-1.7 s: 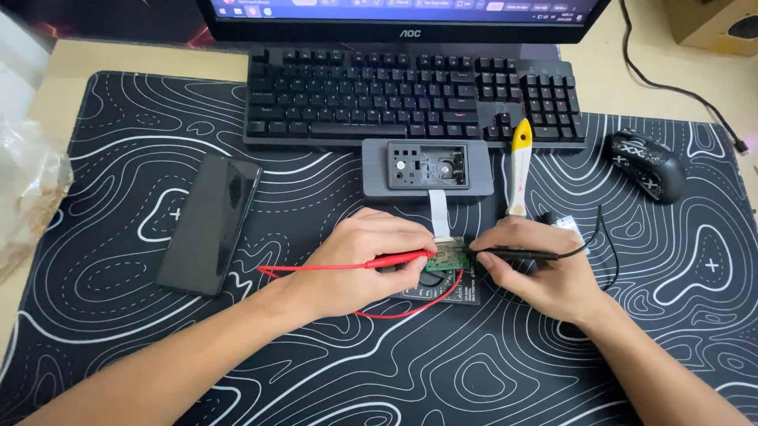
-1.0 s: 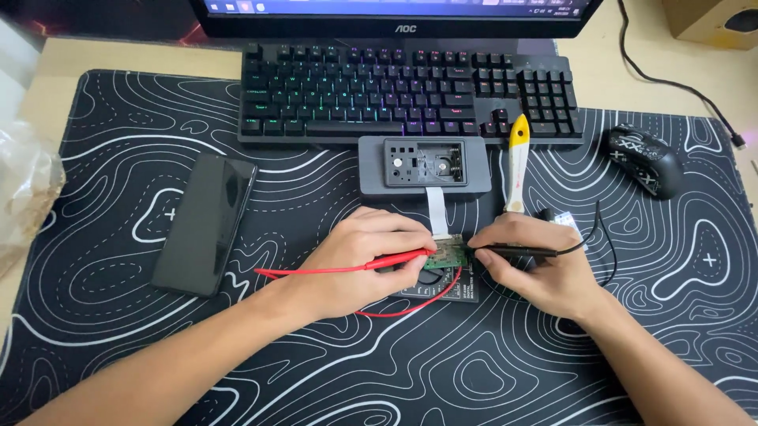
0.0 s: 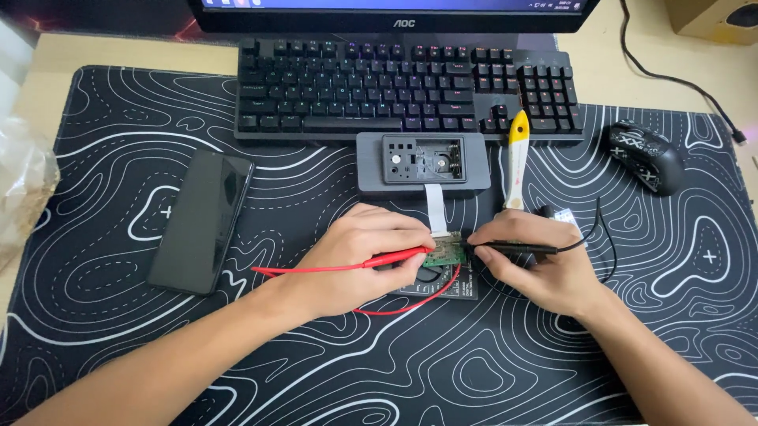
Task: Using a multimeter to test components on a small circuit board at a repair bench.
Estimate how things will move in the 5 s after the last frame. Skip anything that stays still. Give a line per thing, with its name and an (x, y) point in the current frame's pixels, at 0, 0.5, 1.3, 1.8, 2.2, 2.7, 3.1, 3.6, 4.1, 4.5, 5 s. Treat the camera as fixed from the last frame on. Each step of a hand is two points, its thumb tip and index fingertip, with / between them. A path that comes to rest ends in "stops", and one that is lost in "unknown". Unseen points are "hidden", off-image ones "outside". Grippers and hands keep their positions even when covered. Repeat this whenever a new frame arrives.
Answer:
black multimeter probe: (515, 247) (513, 250) (512, 239) (513, 229) (512, 227) (513, 225) (514, 226) (513, 227) (513, 228) (512, 230) (634, 143)
left hand: (423, 260)/(440, 242) (421, 260)/(440, 244) (421, 259)/(439, 245) (420, 260)/(439, 246) (423, 260)/(439, 248) (422, 260)/(438, 247) (422, 260)/(438, 247) (423, 261)/(438, 246) (425, 260)/(438, 250) (425, 264)/(438, 254) (423, 262)/(436, 258)
right hand: (477, 246)/(467, 241) (474, 246)/(465, 245) (480, 239)/(469, 231) (482, 234)/(469, 226) (486, 237)/(471, 229) (488, 235)/(475, 229) (487, 236)/(473, 229) (485, 237)/(472, 230) (483, 236)/(469, 227) (483, 235)/(469, 225) (594, 162)/(592, 141)

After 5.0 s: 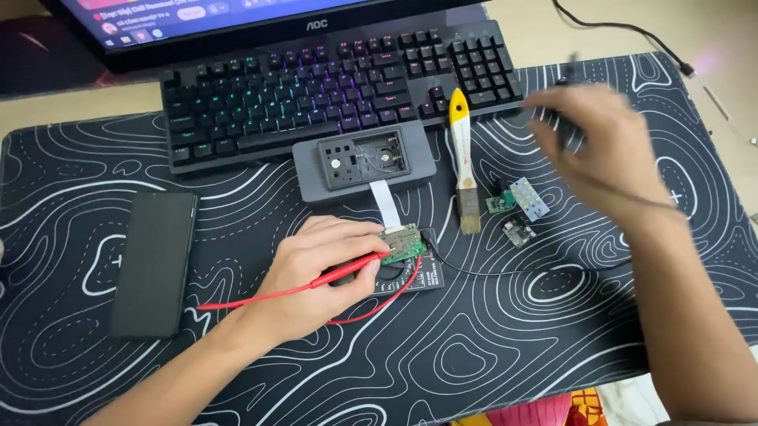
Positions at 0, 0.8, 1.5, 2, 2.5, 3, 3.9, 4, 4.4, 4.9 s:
black multimeter probe: (566, 101) (606, 59) (608, 59) (608, 59) (612, 58) (628, 55) (608, 59) stops
right hand: (532, 126)/(526, 106) (573, 106)/(572, 73) (573, 109)/(573, 76) (573, 108)/(574, 76) (574, 108)/(578, 73) (575, 107)/(592, 76) (575, 109)/(576, 77) stops

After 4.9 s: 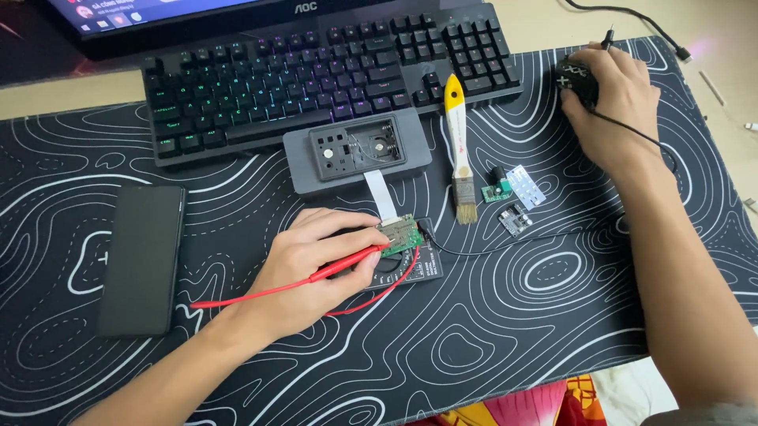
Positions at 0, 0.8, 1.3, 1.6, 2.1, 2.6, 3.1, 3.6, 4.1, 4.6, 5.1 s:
black multimeter probe: (606, 43) (602, 41) (604, 41) (605, 42) (604, 42) (598, 43) (607, 39) (467, 219) (457, 217) stops
black patterned computer mouse: (580, 86) (577, 86) (576, 86) (578, 88) (577, 89) (573, 91) (574, 89) (572, 104) stops
right hand: (568, 95)/(573, 57) (563, 93)/(568, 58) (563, 94)/(568, 58) (565, 96)/(570, 61) (568, 98)/(571, 62) (564, 102)/(565, 67) (556, 101)/(576, 57) (433, 233)/(422, 220) (426, 227)/(414, 221) (423, 225)/(414, 220) (430, 225)/(417, 217)

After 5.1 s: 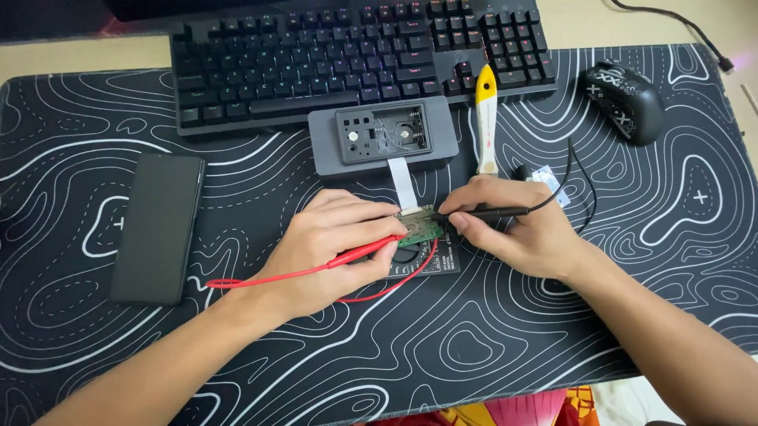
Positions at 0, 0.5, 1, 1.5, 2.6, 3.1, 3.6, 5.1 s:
black multimeter probe: (486, 213) (559, 167) (634, 91) (600, 102) (500, 220) (473, 220) stops
black patterned computer mouse: (624, 103) (624, 103) (615, 114) (562, 166) (571, 172) stops
right hand: (454, 218)/(441, 209) (523, 143)/(500, 146) (598, 128)/(634, 75) (533, 171)/(572, 123) (476, 224)/(465, 200) (447, 230)/(433, 215) (451, 222)/(438, 212) (445, 225)/(436, 214)

